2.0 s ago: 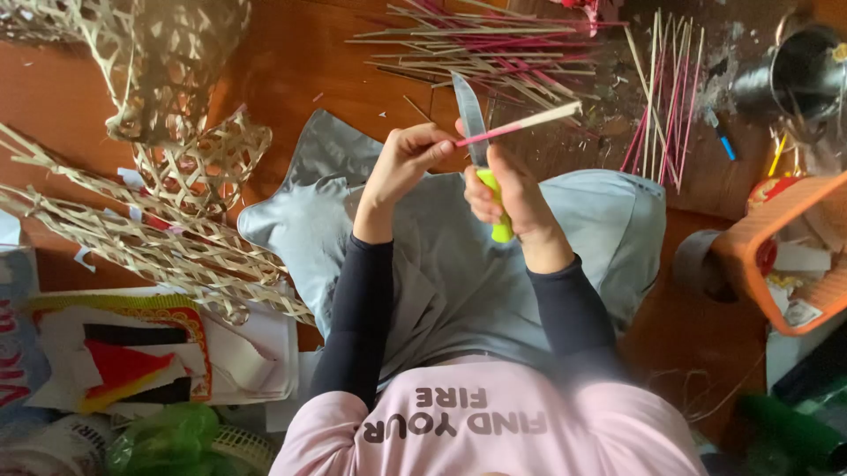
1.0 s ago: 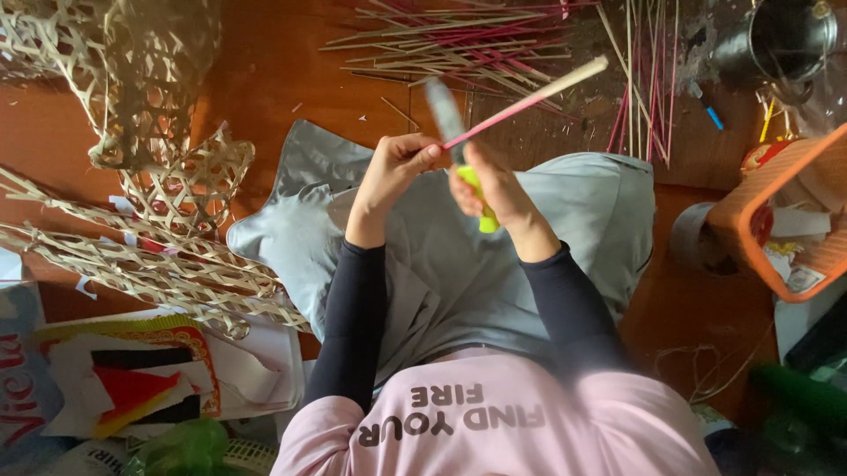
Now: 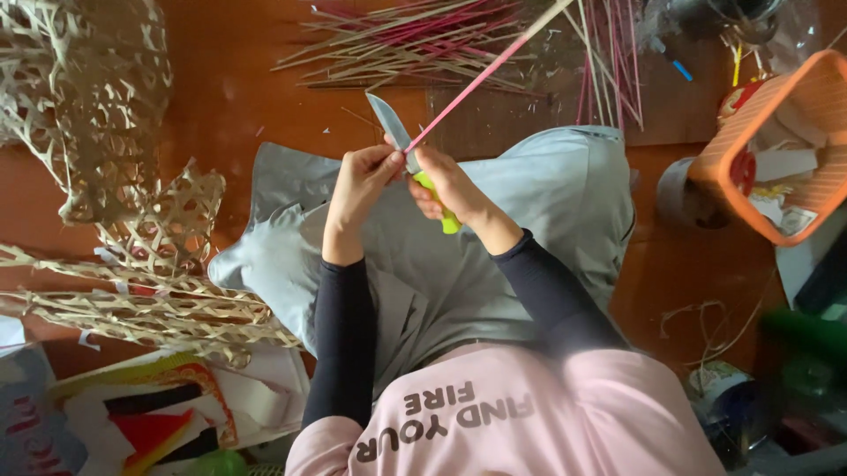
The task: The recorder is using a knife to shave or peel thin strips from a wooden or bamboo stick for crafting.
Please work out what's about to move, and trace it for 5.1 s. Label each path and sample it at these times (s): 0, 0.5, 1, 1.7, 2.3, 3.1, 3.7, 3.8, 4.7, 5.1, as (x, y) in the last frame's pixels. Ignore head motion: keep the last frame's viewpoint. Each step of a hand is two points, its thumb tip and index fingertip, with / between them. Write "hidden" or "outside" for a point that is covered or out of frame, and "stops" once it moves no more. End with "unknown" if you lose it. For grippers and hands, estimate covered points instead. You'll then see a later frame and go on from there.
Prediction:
knife with lime-green handle: (414, 163) (416, 160) (433, 154) (445, 129) hidden hidden (394, 174) (399, 151) (316, 170) (318, 174)
pink bamboo stick: (487, 73) (480, 68) (401, 30) (465, 46) hidden hidden hidden hidden hidden hidden
pink bamboo stick: hidden hidden hidden hidden hidden (403, 42) (288, 134) (256, 159) (291, 148) (285, 156)
left hand: (400, 154)/(403, 165) (400, 151)/(406, 159) (379, 152)/(375, 150) (416, 176)/(417, 186) (389, 177)/(382, 164) (389, 171)/(381, 168) (229, 145)/(213, 132) (232, 142)/(224, 134) (296, 148)/(282, 143) (300, 166)/(277, 150)
right hand: (420, 147)/(387, 144) (424, 140)/(387, 140) (428, 149)/(405, 142) (424, 123)/(422, 130) (575, 85)/(586, 83) (439, 67)/(441, 66) (371, 178)/(365, 150) (383, 168)/(376, 150) (314, 160)/(292, 124) (317, 161)/(290, 147)

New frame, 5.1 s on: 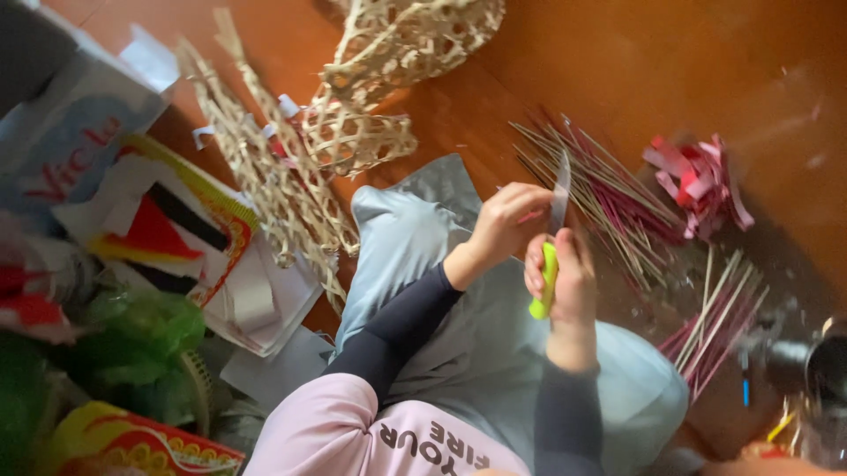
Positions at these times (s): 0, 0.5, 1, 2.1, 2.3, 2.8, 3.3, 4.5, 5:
knife with lime-green handle: (555, 234) (568, 249) (581, 245) (586, 254) (584, 254) (584, 255) (584, 252) (556, 244) (553, 244)
pink bamboo stick: (547, 202) (562, 213) (573, 200) (578, 225) (579, 225) (576, 230) (574, 236) (566, 228) (576, 227)
left hand: (544, 216)/(551, 196) (546, 224)/(561, 209) (547, 211)/(566, 196) (573, 233)/(586, 220) (574, 239)/(585, 222) (569, 241)/(580, 223) (570, 231)/(579, 239) (557, 226)/(565, 232) (557, 227)/(563, 232)
right hand: (570, 229)/(555, 201) (585, 244)/(570, 219) (605, 245)/(551, 261) (599, 258)/(590, 222) (598, 254)/(585, 228) (597, 255)/(584, 243) (600, 251)/(591, 230) (565, 241)/(552, 230) (566, 241)/(548, 245)

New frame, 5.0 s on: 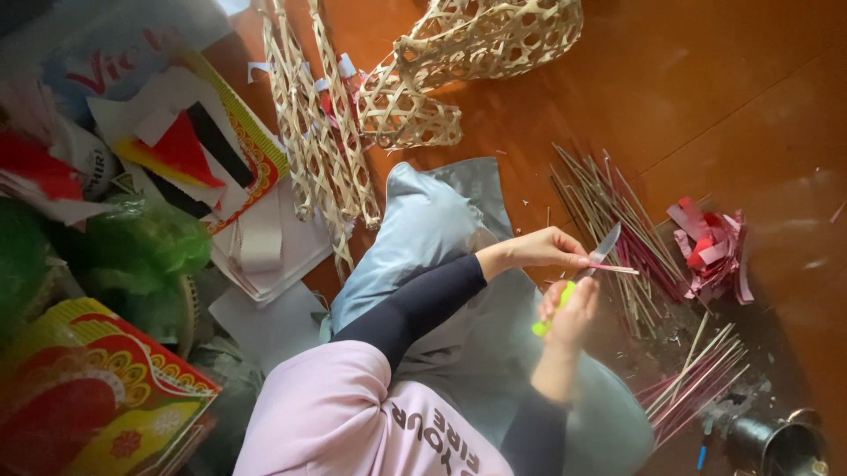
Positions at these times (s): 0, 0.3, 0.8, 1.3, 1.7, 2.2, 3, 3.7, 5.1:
knife with lime-green handle: (578, 278) (601, 287) (585, 292) (590, 300) (608, 308) (607, 305) (585, 298) (570, 317) (645, 364)
pink bamboo stick: (602, 267) (628, 278) (638, 289) (668, 304) (692, 318) (722, 320) (730, 313) (655, 222) (683, 306)
left hand: (584, 262)/(587, 269) (583, 265)/(583, 275) (590, 273)/(587, 285) (593, 279)/(582, 293) (591, 278)/(576, 293) (593, 276)/(579, 290) (596, 274)/(578, 288) (604, 266)/(623, 251) (577, 261)/(580, 252)
right hand: (592, 277)/(572, 277) (622, 289)/(612, 257) (601, 295)/(582, 272) (607, 304)/(598, 272) (631, 317)/(612, 282) (632, 315)/(610, 287) (603, 300)/(567, 328) (595, 288)/(595, 266) (643, 350)/(643, 358)

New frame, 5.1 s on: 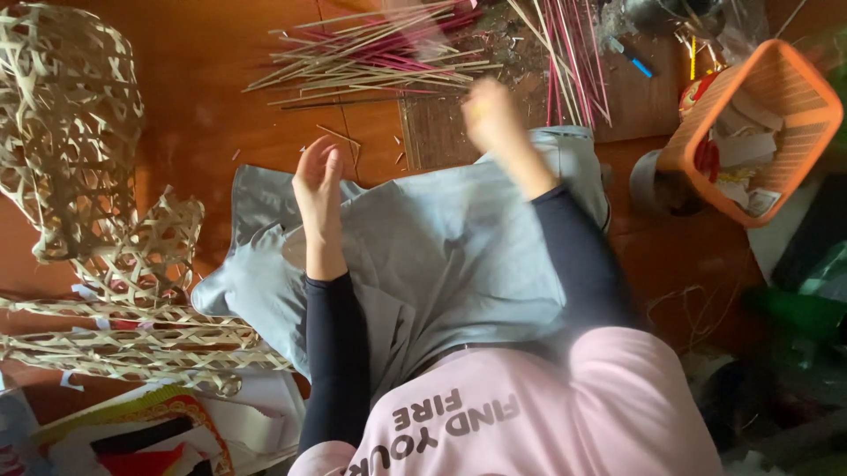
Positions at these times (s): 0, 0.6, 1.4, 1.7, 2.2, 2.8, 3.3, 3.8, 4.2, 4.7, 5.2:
knife with lime-green handle: (478, 106) (528, 27) hidden hidden (343, 139) (325, 129) (329, 133) (333, 136) (326, 139) (328, 150) (312, 143)
pink bamboo stick: hidden hidden hidden hidden hidden (263, 108) (291, 113) (296, 116) (288, 113) (287, 129) (284, 125)
left hand: (334, 151)/(330, 138) (330, 152)/(335, 160) (311, 145)/(290, 118) (256, 148)/(250, 137) (206, 116)/(195, 102) (267, 119)/(255, 107) (296, 119)/(282, 109) (301, 120)/(288, 111) (295, 127)/(276, 107) (301, 154)/(278, 128) (303, 144)/(277, 121)
right hand: (464, 102)/(472, 105) (533, 34)/(535, 33) (400, 26)/(402, 18) (422, 25)/(428, 19) (324, 149)/(326, 144) (335, 123)/(304, 101) (338, 123)/(315, 125) (339, 127)/(312, 119) (328, 136)/(302, 119) (333, 144)/(306, 122) (315, 134)/(288, 112)

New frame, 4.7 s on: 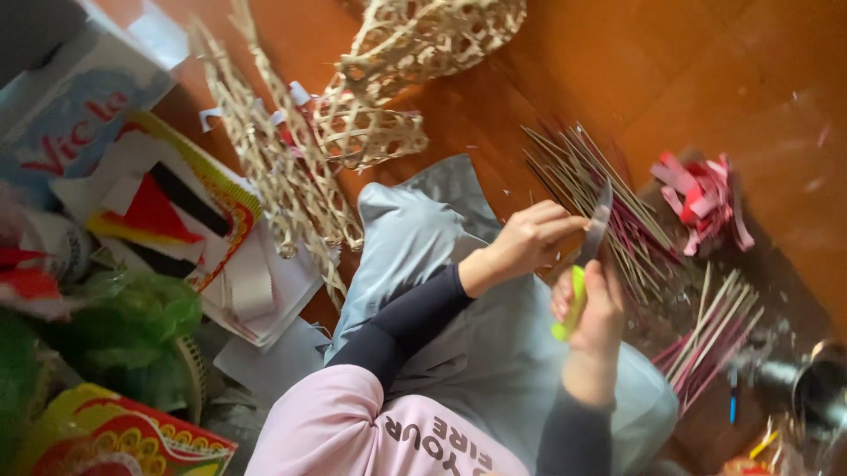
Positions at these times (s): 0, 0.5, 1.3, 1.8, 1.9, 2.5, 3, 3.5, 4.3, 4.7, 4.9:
knife with lime-green handle: (584, 260) (585, 249) (583, 255) (593, 294) (594, 293) (594, 278) (571, 247) (559, 223) (510, 252) (531, 257) (564, 251)
pink bamboo stick: (585, 226) (582, 219) (584, 231) (550, 242) (549, 242) (548, 241) (572, 241) (563, 215) (563, 219) (552, 207) (519, 163)
left hand: (566, 241)/(587, 222) (570, 237)/(586, 215) (577, 229)/(588, 232) (588, 269)/(595, 273) (590, 269)/(596, 274) (589, 265)/(596, 267) (575, 235)/(576, 249) (556, 212)/(562, 225) (547, 226)/(554, 213) (549, 207)/(556, 203) (527, 178)/(527, 178)
right hand: (596, 264)/(592, 233) (600, 251)/(597, 220) (598, 254)/(585, 234) (604, 295)/(591, 282) (608, 295)/(594, 280) (607, 275)/(593, 265) (583, 253)/(579, 226) (554, 230)/(553, 210) (535, 214)/(520, 216) (551, 220)/(553, 215) (571, 218)/(566, 214)

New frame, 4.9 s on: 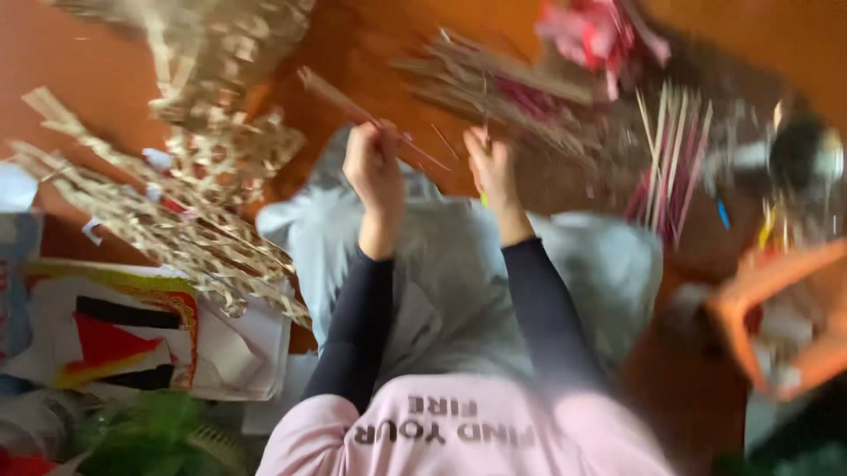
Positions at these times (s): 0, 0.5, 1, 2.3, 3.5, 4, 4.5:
knife with lime-green handle: (483, 165) (604, 160) (672, 184) (535, 171) (517, 177) (507, 207) (502, 201)
pink bamboo stick: (371, 119) (588, 83) (701, 148) hidden hidden hidden hidden
pink bamboo stick: hidden hidden hidden (446, 129) (453, 139) (478, 164) (483, 167)
left hand: (387, 128)/(387, 128) (429, 134)/(413, 108) (442, 144)/(438, 123) (418, 113)/(411, 97) (447, 128)/(444, 118) (477, 169)/(485, 156) (484, 173)/(491, 159)
right hand: (470, 132)/(467, 129) (608, 156)/(608, 152) (654, 185)/(658, 185) (523, 165)/(524, 163) (527, 179)/(507, 155) (528, 216)/(502, 173) (521, 203)/(491, 169)

